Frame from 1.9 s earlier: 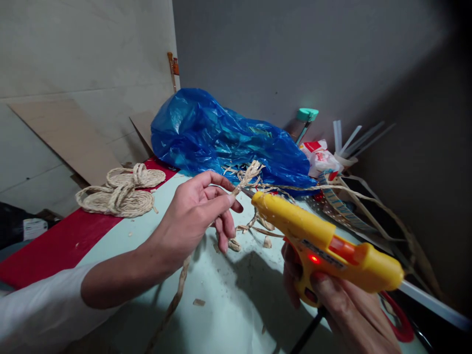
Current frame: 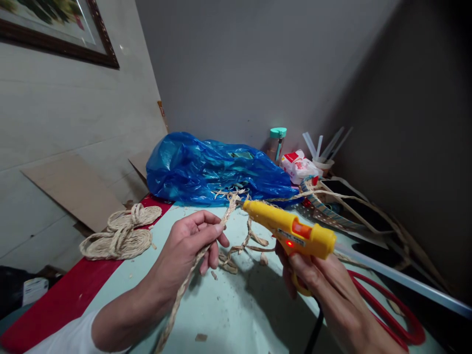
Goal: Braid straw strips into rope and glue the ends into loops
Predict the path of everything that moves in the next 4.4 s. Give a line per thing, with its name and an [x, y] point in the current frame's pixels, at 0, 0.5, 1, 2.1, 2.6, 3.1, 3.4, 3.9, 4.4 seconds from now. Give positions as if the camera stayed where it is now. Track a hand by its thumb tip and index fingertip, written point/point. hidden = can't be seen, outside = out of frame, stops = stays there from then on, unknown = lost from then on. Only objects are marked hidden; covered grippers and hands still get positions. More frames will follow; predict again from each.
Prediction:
yellow hot glue gun: [290, 235] [285, 247] [285, 243] hidden hidden [245, 293] [261, 328] stops
short braided straw rope: [196, 263] [193, 265] [186, 280] [193, 284] [181, 263] [178, 255] [202, 277] [215, 284] [224, 295]
left hand: [228, 224]/[223, 232] [223, 219]/[220, 226] [220, 221]/[222, 222] [219, 225]/[216, 227] [198, 207]/[198, 208] [212, 210]/[211, 217] [238, 236]/[231, 242] [247, 253]/[240, 263] [250, 258]/[246, 266]
right hand: [291, 255]/[291, 282] [288, 271]/[287, 298] [288, 270]/[286, 292] unknown

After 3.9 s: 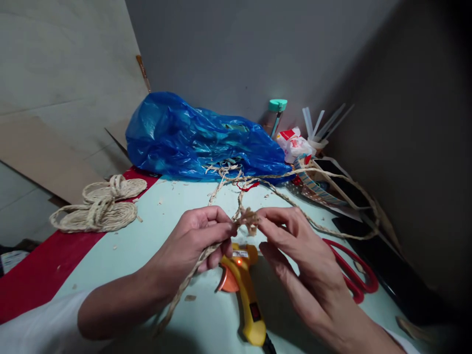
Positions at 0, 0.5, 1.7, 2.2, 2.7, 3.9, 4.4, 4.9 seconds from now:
short braided straw rope: [206, 254] [214, 263] [231, 275] [232, 274] [234, 265] [233, 270] [235, 256] [238, 259]
left hand: [239, 225]/[231, 234] [243, 229]/[238, 237] [256, 253]/[256, 253] [250, 260]/[254, 257] [254, 243]/[251, 255] [254, 251]/[253, 265] [251, 241]/[248, 244] [254, 241]/[257, 245]
right hand: [272, 250]/[246, 217] [262, 255]/[239, 238] [261, 250]/[248, 243] [253, 249]/[248, 239] [262, 233]/[263, 235] [260, 232]/[265, 241] [288, 213]/[288, 231] [254, 242]/[252, 232]

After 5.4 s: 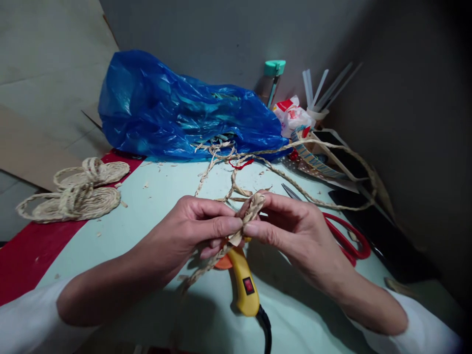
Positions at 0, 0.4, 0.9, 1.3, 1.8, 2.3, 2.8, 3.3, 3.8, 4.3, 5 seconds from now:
short braided straw rope: [230, 242] [233, 240] [233, 241] [225, 242] [228, 238] [225, 228] [229, 225] [242, 210] [243, 222] [247, 222] [254, 241]
left hand: [247, 224]/[241, 241] [243, 224]/[243, 242] [245, 231]/[242, 250] [245, 222]/[239, 236] [248, 214]/[249, 239] [241, 223]/[241, 228] [261, 228]/[249, 245] [241, 213]/[253, 227] [247, 221]/[267, 236] [246, 220]/[254, 244] [261, 237]/[270, 265]
right hand: [241, 227]/[244, 228] [246, 223]/[248, 229] [247, 224]/[244, 205] [239, 229]/[227, 209] [254, 209]/[250, 215] [263, 219]/[248, 217] [257, 226]/[252, 236] [278, 195]/[258, 180] [262, 210]/[250, 218] [286, 192]/[247, 182] [268, 201]/[263, 215]

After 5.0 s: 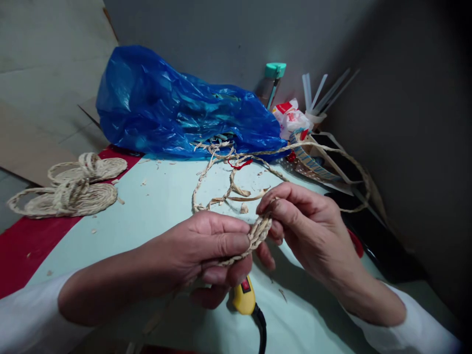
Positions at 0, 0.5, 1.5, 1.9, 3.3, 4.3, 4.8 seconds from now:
short braided straw rope: [253, 239] [245, 223] [236, 206] [247, 201] [233, 206] [240, 215] [251, 205]
left hand: [259, 236]/[267, 263] [247, 219]/[251, 244] [226, 196]/[239, 197] [237, 204]/[237, 206] [242, 189]/[252, 181] [252, 230]/[263, 189] [231, 227]/[252, 200]
right hand: [268, 200]/[262, 214] [272, 199]/[264, 201] [277, 184]/[267, 185] [285, 197]/[266, 176] [230, 221]/[228, 216] [257, 201]/[255, 207] [265, 193]/[270, 209]

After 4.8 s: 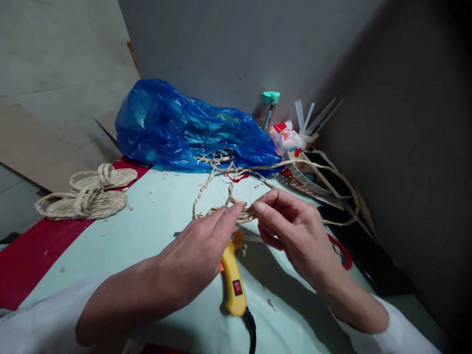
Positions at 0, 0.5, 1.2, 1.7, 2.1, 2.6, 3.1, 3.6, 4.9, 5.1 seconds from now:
short braided straw rope: [244, 213] [249, 213] [248, 224] [250, 220] [254, 207] [245, 214] [241, 210] [232, 238] [180, 210] [184, 213]
left hand: [226, 232]/[246, 210] [238, 227]/[248, 216] [231, 234]/[240, 242] [232, 197]/[237, 214] [204, 177]/[216, 181] [243, 231]/[240, 229] [240, 226]/[238, 225] [211, 179]/[208, 175] [152, 139]/[147, 138] [157, 138]/[150, 139]
right hand: [254, 203]/[259, 217] [261, 200]/[269, 212] [255, 206]/[272, 244] [262, 199]/[277, 232] [276, 192]/[273, 219] [247, 216]/[254, 241] [253, 211]/[247, 209] [247, 224]/[233, 228] [267, 265]/[259, 270] [267, 260]/[262, 267]

